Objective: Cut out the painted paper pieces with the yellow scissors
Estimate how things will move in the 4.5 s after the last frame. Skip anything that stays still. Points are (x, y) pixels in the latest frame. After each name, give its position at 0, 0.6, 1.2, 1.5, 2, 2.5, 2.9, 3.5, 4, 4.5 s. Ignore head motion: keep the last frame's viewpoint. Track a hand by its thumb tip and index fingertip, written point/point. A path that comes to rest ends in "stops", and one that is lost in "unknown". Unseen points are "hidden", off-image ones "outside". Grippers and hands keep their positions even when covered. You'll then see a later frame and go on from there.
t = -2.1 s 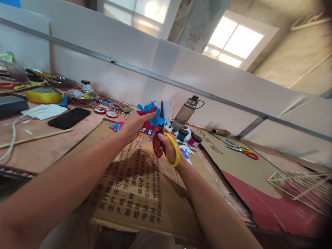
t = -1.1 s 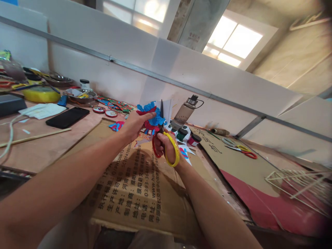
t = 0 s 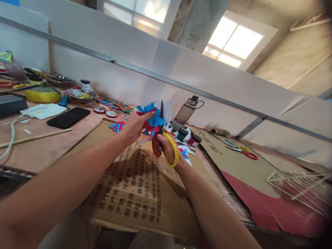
right hand: (154, 135)/(159, 145) (155, 134)/(159, 142) (154, 134)/(159, 141) (154, 134)/(159, 142) (154, 134)/(159, 141) (154, 135)/(158, 140) stops

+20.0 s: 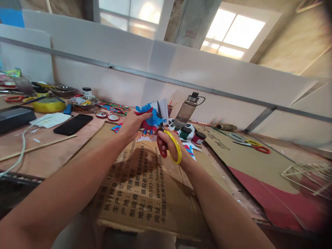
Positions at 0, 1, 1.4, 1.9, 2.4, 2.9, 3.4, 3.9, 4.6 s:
blue and red painted paper piece: (151, 118) (154, 123) (154, 123) (154, 122) (155, 123) (155, 123) (154, 121) (154, 119) (153, 115)
left hand: (157, 113)/(151, 113) (160, 119)/(157, 116) (160, 119)/(157, 116) (160, 119)/(157, 116) (161, 120)/(157, 117) (162, 120)/(158, 118) (162, 125)/(157, 122) (160, 124)/(156, 120) (156, 118)/(149, 115)

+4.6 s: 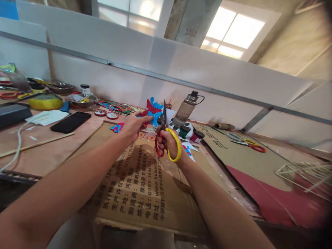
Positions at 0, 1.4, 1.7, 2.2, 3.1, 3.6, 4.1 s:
yellow and red handled scissors: (166, 135) (168, 135) (168, 135) (151, 148) (147, 152) stops
blue and red painted paper piece: (153, 113) (156, 117) (155, 116) (132, 95) (135, 104) (135, 104) (138, 106)
white paper offcut: hidden (149, 140) (149, 140) (148, 136) (148, 131) (148, 127) (181, 145)
left hand: (155, 117)/(149, 114) (160, 123)/(150, 119) (158, 121)/(149, 117) (139, 100)/(132, 99) (141, 109)/(135, 108) (141, 109)/(134, 109) (144, 109)/(138, 110)
right hand: (157, 132)/(159, 134) (158, 127)/(163, 138) (160, 126)/(161, 133) (143, 150)/(145, 145) (147, 141)/(153, 128) (151, 133)/(150, 132) (189, 158)/(193, 160)

